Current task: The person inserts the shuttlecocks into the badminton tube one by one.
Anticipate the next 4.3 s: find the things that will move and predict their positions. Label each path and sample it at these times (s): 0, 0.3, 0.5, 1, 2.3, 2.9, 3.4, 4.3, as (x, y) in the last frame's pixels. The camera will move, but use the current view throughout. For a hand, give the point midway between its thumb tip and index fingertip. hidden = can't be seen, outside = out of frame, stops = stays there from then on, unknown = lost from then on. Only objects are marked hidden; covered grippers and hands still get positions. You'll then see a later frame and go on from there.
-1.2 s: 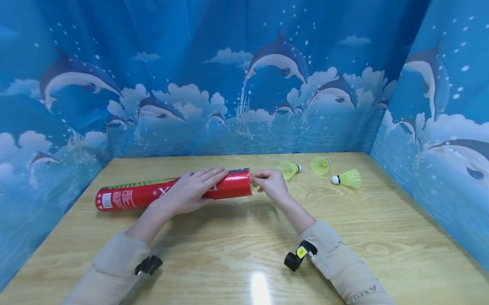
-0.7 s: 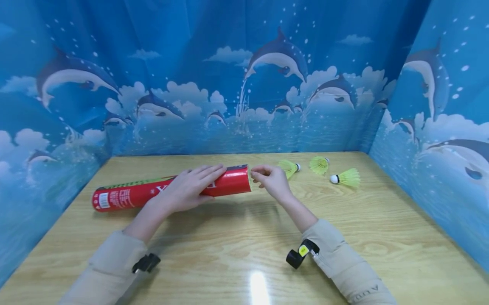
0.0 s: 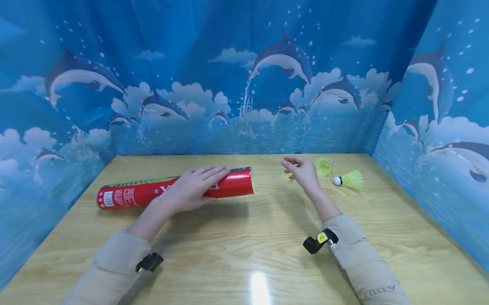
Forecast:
yellow shuttlecock: (288, 175) (288, 175) (291, 170) (289, 170) (302, 173) (298, 172) (290, 172) (268, 182)
right hand: (282, 159) (293, 155) (294, 157) (293, 163) (311, 171) (308, 169) (300, 169) (274, 177)

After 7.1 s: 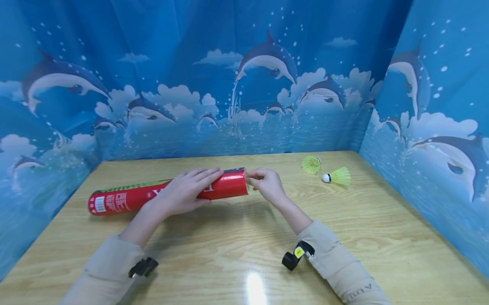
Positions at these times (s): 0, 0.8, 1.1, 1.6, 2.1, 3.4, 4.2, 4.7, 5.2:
yellow shuttlecock: (337, 177) (337, 177) (337, 177) (337, 177) (337, 177) (335, 172) (303, 175) (284, 175) (259, 178)
right hand: (245, 178) (276, 173) (298, 170) (334, 165) (352, 165) (343, 169) (313, 171) (292, 172) (267, 175)

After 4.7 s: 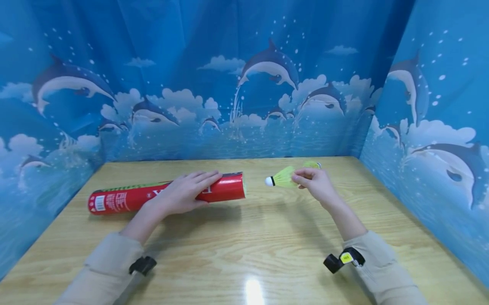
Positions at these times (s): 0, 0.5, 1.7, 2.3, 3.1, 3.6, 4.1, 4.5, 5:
yellow shuttlecock: (283, 178) (259, 180) (251, 185) stops
right hand: (292, 175) (267, 178) (253, 181) (248, 186) (246, 188) (247, 188) (253, 191) (278, 177) (310, 162)

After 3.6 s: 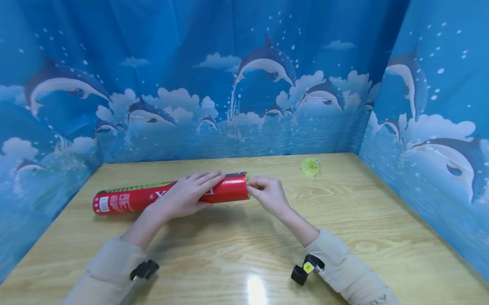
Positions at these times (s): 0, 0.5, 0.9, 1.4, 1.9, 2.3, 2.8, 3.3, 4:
yellow shuttlecock: (310, 167) (310, 167) (310, 167) (310, 167) (310, 167) (309, 167) (313, 168) (312, 172) (283, 175)
right hand: (245, 188) (251, 190) (277, 175) (309, 160) (317, 161) (315, 163) (324, 165) (323, 170) (295, 172)

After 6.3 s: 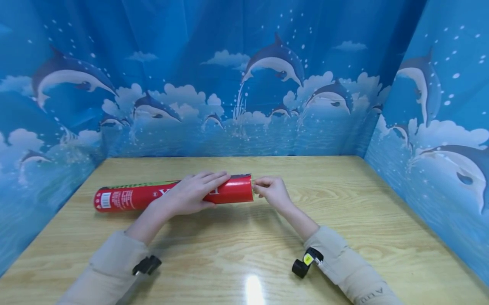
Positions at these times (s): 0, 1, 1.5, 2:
red shuttlecock tube: (173, 194) (173, 193) (168, 195) (164, 200)
right hand: (251, 186) (254, 180) (267, 179) (280, 179)

